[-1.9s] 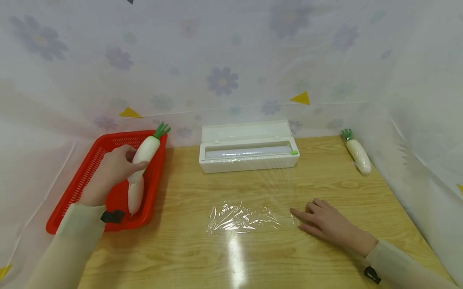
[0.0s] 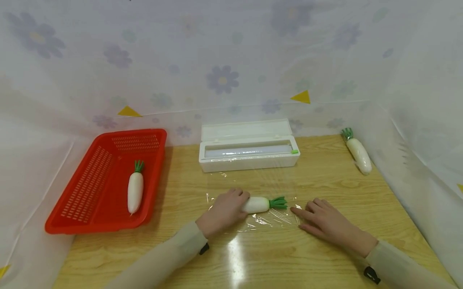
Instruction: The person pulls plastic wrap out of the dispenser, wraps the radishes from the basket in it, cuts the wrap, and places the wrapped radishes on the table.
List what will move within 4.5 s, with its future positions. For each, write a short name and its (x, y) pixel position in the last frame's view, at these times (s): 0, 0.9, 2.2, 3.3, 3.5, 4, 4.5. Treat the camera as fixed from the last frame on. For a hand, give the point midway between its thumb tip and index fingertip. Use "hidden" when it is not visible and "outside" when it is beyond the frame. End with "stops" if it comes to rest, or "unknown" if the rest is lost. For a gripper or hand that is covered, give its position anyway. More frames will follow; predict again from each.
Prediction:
left hand: (249, 207) (251, 206) (248, 202) (222, 230) (223, 230) (222, 224) (221, 206)
right hand: (297, 218) (303, 177) (300, 214) (299, 222) (298, 220) (300, 206) (298, 196)

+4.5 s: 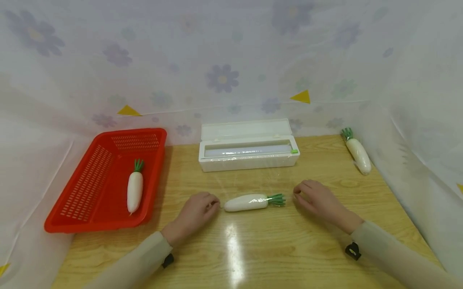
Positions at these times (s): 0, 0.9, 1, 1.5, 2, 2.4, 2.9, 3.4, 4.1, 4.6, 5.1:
white radish with green leaves: (250, 202) (250, 201) (250, 201) (250, 201) (248, 197) (249, 192) (249, 189) (248, 185) (248, 180) (248, 179) (237, 174)
clear plastic wrap sheet: (251, 189) (250, 189) (250, 189) (250, 187) (249, 184) (249, 181) (249, 179) (249, 176) (248, 174) (248, 174) (230, 176)
left hand: (221, 205) (220, 197) (228, 200) (244, 205) (243, 200) (241, 194) (240, 190) (239, 186) (237, 181) (239, 180) (251, 173)
right hand: (297, 196) (279, 203) (273, 206) (264, 203) (260, 196) (259, 191) (260, 188) (260, 184) (262, 180) (269, 172) (297, 149)

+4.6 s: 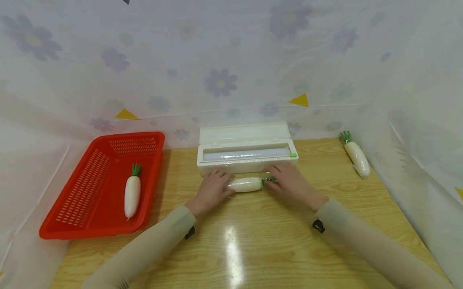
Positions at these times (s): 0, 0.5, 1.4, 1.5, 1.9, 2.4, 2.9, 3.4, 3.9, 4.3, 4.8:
left hand: (237, 184) (250, 176) (296, 153) stops
right hand: (268, 175) (295, 152) (293, 155) stops

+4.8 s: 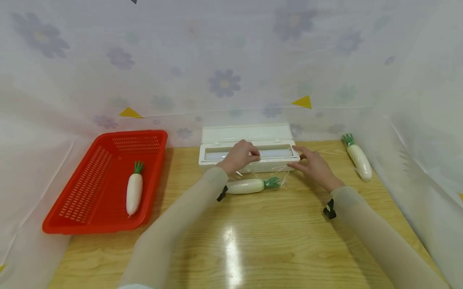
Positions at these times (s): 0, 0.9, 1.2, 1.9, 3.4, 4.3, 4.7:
left hand: (262, 159) (239, 160) (232, 160) (227, 161) (207, 161) (209, 158) (239, 183)
right hand: (294, 156) (293, 155) (293, 155) (293, 156) (293, 155) (297, 155) (266, 181)

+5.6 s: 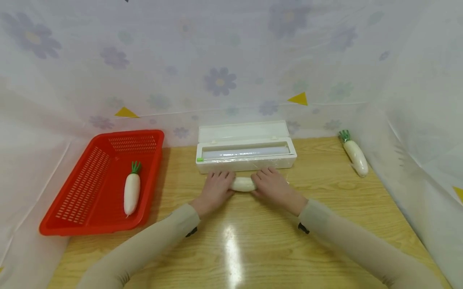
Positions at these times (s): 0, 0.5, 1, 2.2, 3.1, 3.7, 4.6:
white radish with green leaves: (244, 185) (242, 191) (247, 207) (244, 197) (243, 192) (242, 185) (246, 202)
clear plastic wrap sheet: (245, 179) (242, 183) (246, 197) (244, 194) (243, 191) (242, 184) (246, 201)
left hand: (237, 184) (234, 189) (240, 208) (237, 198) (235, 193) (233, 188) (236, 206)
right hand: (255, 186) (252, 195) (257, 203) (250, 196) (252, 191) (253, 188) (259, 200)

